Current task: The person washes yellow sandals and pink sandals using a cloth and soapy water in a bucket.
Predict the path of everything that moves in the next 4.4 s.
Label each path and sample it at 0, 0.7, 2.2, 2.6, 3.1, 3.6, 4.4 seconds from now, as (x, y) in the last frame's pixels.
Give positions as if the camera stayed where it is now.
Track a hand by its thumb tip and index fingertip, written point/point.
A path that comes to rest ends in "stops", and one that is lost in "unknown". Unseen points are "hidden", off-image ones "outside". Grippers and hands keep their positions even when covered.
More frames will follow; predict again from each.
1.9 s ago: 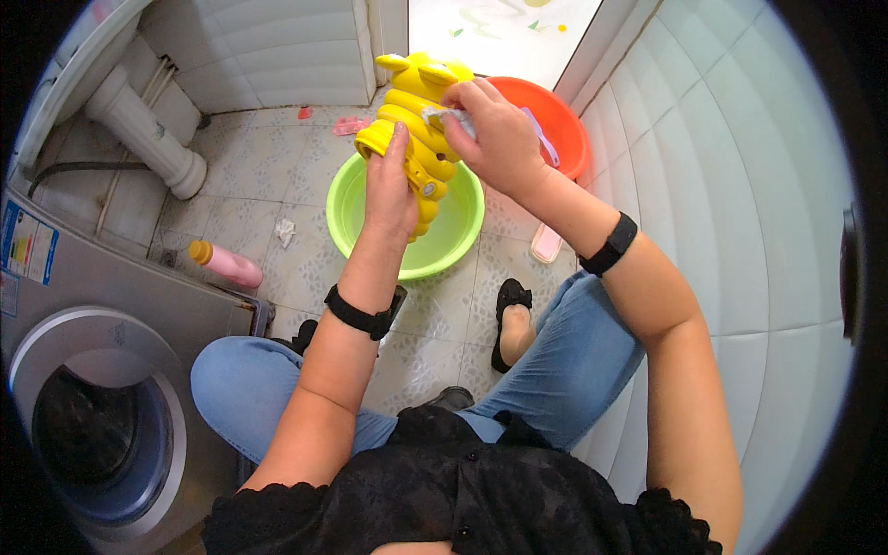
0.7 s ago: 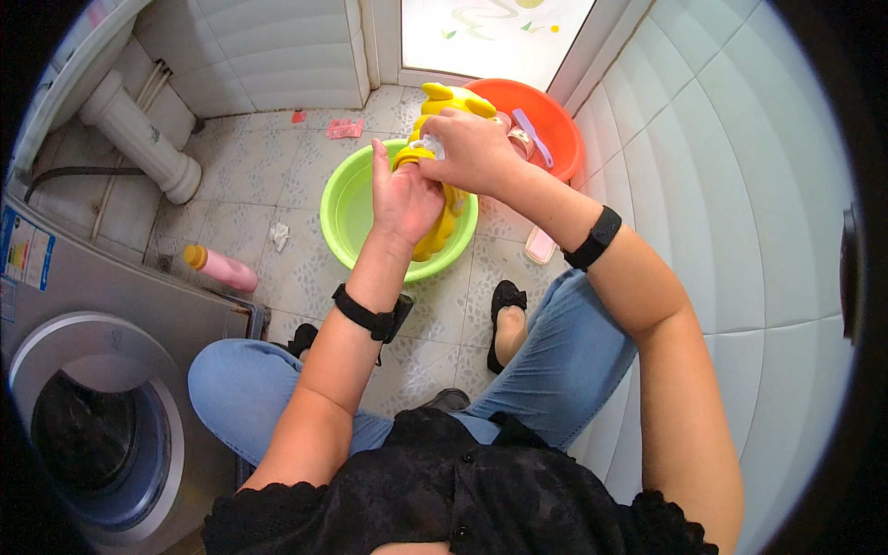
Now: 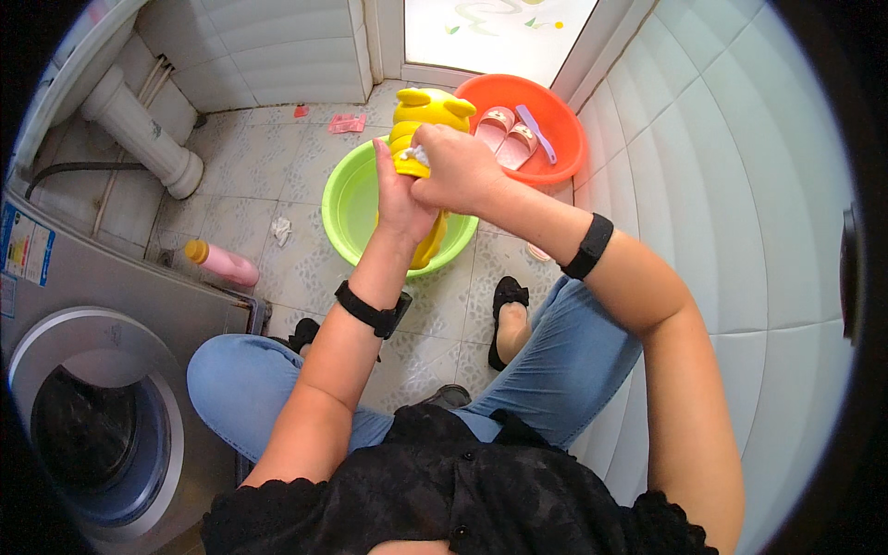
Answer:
yellow caterpillar-shaped sandal: (423, 155) (446, 199) (406, 143) (416, 138) (406, 147) (420, 147) (425, 152)
small white cloth: (416, 154) (450, 135) hidden hidden (460, 137) (449, 137) (479, 84)
left hand: (374, 141)/(431, 128) (425, 139)/(455, 149) (346, 156)/(383, 135) (364, 151)/(389, 141) (423, 154)/(429, 137) (396, 145)/(417, 139) (386, 140)/(406, 132)
right hand: (423, 180)/(428, 146) (451, 156)/(458, 141) (421, 208)/(412, 189) (419, 173)/(420, 144) (443, 158)/(441, 128) (429, 156)/(429, 135) (471, 72)/(466, 64)

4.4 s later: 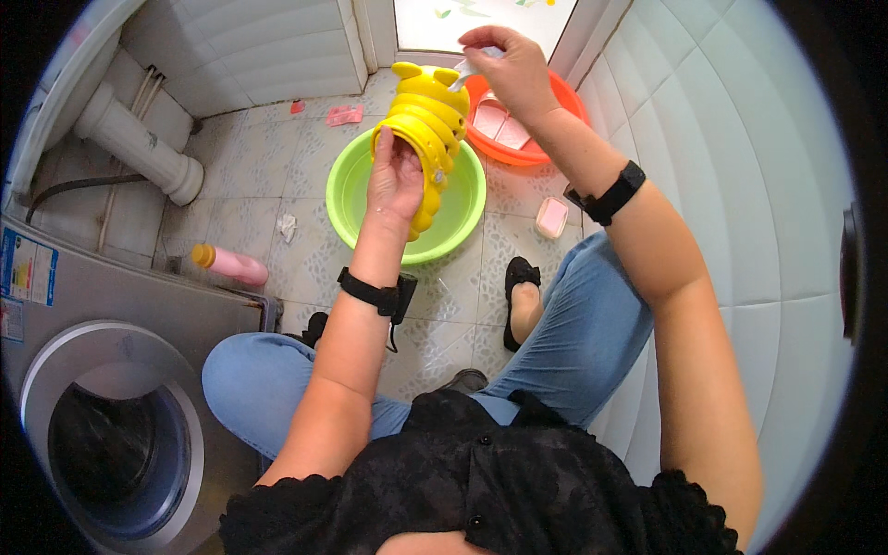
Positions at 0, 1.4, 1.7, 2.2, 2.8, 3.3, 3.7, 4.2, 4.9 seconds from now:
yellow caterpillar-shaped sandal: (425, 136) (446, 125) (418, 126) (393, 140) (372, 120) (402, 126) (397, 135) (390, 146) (367, 140)
small white cloth: (473, 64) hidden (451, 84) hidden hidden hidden (477, 105) (449, 108) (388, 182)
left hand: (384, 127)/(403, 118) (462, 167)/(450, 151) (418, 139)/(422, 143) (366, 129)/(382, 126) (371, 124)/(376, 117) (402, 127)/(405, 119) (384, 125)/(389, 117) (376, 127)/(382, 121) (354, 134)/(367, 123)
right hand: (464, 53)/(459, 45) (461, 88)/(482, 70) (444, 68)/(450, 62) (442, 133)/(441, 126) (437, 132)/(438, 121) (435, 142)/(453, 126) (462, 118)/(473, 107) (436, 131)/(439, 112) (399, 178)/(397, 169)

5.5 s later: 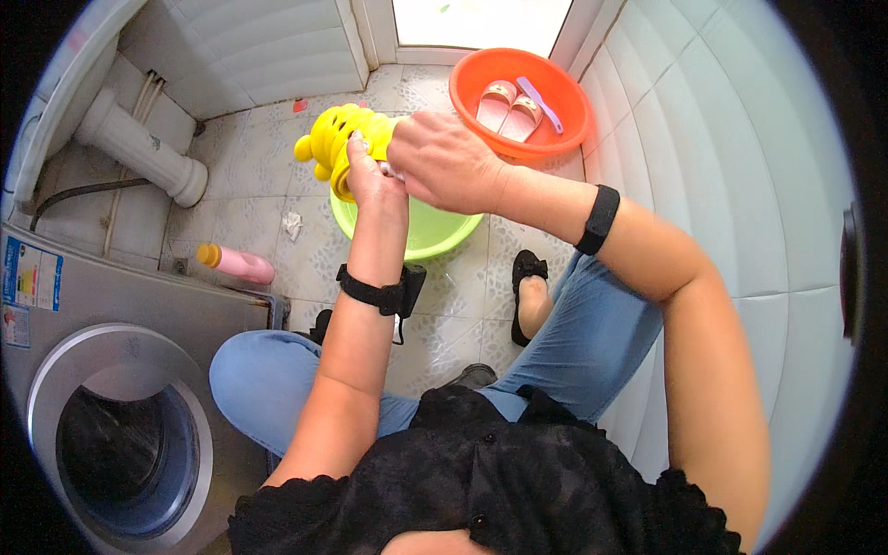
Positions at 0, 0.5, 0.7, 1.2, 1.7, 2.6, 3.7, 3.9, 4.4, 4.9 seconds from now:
yellow caterpillar-shaped sandal: (354, 143) (345, 141) (378, 152) (392, 153) (402, 162) (418, 166) (441, 134) (448, 142) (439, 187) (446, 191)
small white cloth: (390, 171) (378, 169) (420, 113) (427, 126) (395, 115) hidden (481, 84) (491, 77) hidden hidden
left hand: (351, 133)/(361, 119) (340, 132)/(355, 118) (345, 143)/(367, 132) (354, 126)/(378, 117) (365, 140)/(381, 138) (392, 142)/(413, 129) (449, 145)/(424, 148) (467, 159)/(428, 151) (462, 161)/(425, 159) (473, 174)/(433, 171)
right hand: (406, 175)/(405, 163) (399, 164)/(398, 150) (432, 113)/(433, 108) (441, 124)/(441, 117) (408, 124)/(408, 116) (437, 193)/(398, 129) (446, 101)/(457, 66) (454, 79)/(466, 59) (416, 145)/(405, 139) (436, 116)/(426, 105)

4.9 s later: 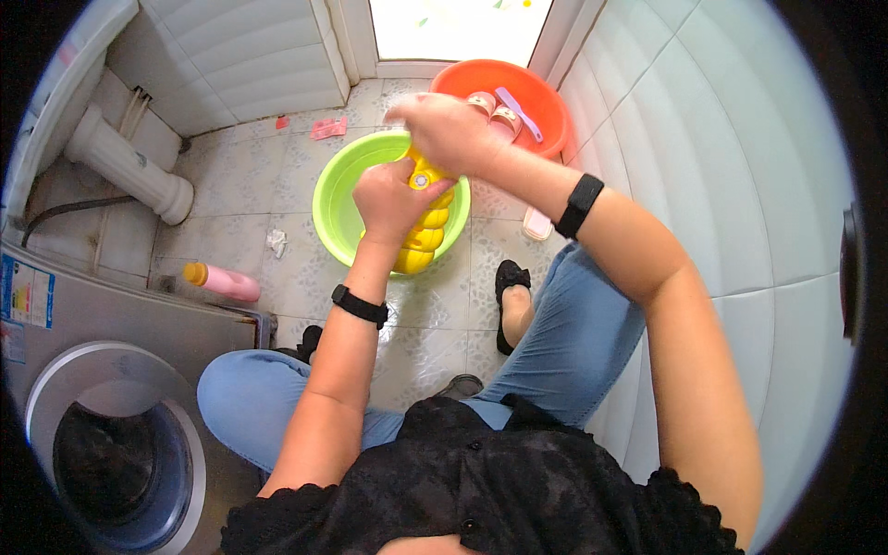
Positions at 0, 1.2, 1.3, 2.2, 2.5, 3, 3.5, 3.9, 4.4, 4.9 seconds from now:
yellow caterpillar-shaped sandal: (426, 201) (430, 176) (428, 176) (422, 191) (432, 182) (421, 168) (387, 145) (385, 201) (313, 217) (306, 218)
left hand: (451, 183)/(412, 183) (399, 154)/(393, 181) (402, 159)/(398, 181) (406, 166)/(398, 186) (401, 162)/(394, 185) (370, 162)/(380, 162) (387, 146)/(352, 128) (382, 187)/(343, 156) (356, 171)/(340, 171) (347, 176)/(330, 172)
right hand: (413, 128)/(403, 118) (416, 73)/(407, 73) (424, 74)/(415, 76) (416, 135)/(412, 138) (423, 101)/(414, 112) (420, 89)/(404, 97) (381, 64)/(370, 68) (348, 134)/(346, 144) (308, 165)/(300, 170) (297, 162)/(280, 162)

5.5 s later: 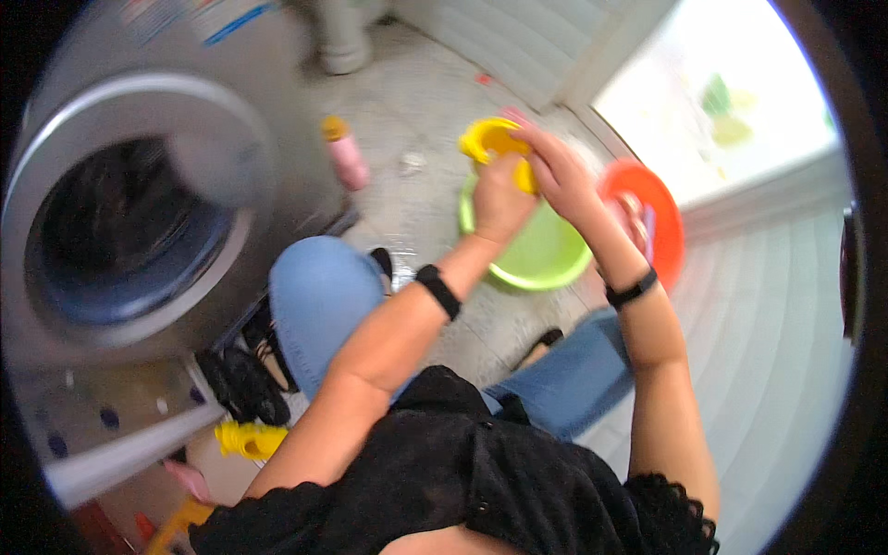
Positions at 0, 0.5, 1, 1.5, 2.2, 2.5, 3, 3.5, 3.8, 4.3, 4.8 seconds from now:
yellow caterpillar-shaped sandal: (499, 147) (530, 155) (554, 196) (560, 189) (565, 195) (574, 202) (547, 189) (567, 201) (566, 195) (538, 160) (557, 178)
small white cloth: hidden hidden hidden hidden hidden hidden (560, 178) (549, 162) (535, 169) (512, 197) hidden
left hand: (537, 182)/(525, 171) (540, 193)/(533, 180) (549, 228)/(543, 195) (548, 215)/(538, 175) (531, 177)/(528, 164) (527, 191)/(525, 182) (528, 190)/(525, 173) (547, 205)/(544, 184) (539, 199)/(535, 176) (497, 154)/(502, 152) (518, 171)/(519, 164)
right hand: (532, 158)/(520, 140) (525, 186)/(514, 165) (569, 181)/(554, 162) (600, 166)/(591, 149) (612, 164)/(615, 145) (539, 173)/(535, 141) (573, 170)/(568, 141) (541, 164)/(553, 147) (534, 169)/(546, 164) (515, 207)/(522, 200) (540, 169)/(548, 164)

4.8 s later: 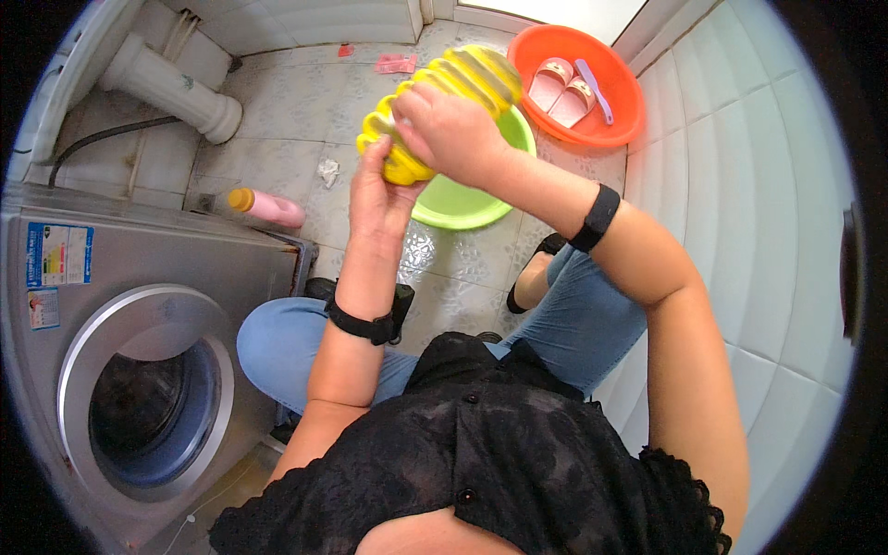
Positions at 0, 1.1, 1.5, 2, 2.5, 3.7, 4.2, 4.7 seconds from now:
yellow caterpillar-shaped sandal: (438, 111) (426, 105) (420, 103) (428, 98) (448, 116) (409, 89) (444, 83) (401, 132)
small white cloth: hidden hidden hidden hidden hidden (483, 74) (508, 91) (441, 79)
left hand: (388, 137)/(394, 123) (378, 136)/(383, 115) (364, 139)/(377, 112) (370, 147)/(379, 113) (410, 167)/(418, 125) (375, 162)/(378, 113) (431, 160)/(378, 86) (414, 148)/(379, 109)
right hand: (406, 121)/(410, 110) (418, 117)/(421, 107) (415, 118)/(420, 108) (415, 118)/(417, 108) (457, 63)/(465, 60) (460, 72)/(467, 64) (469, 60)/(447, 56) (432, 95)/(434, 78)

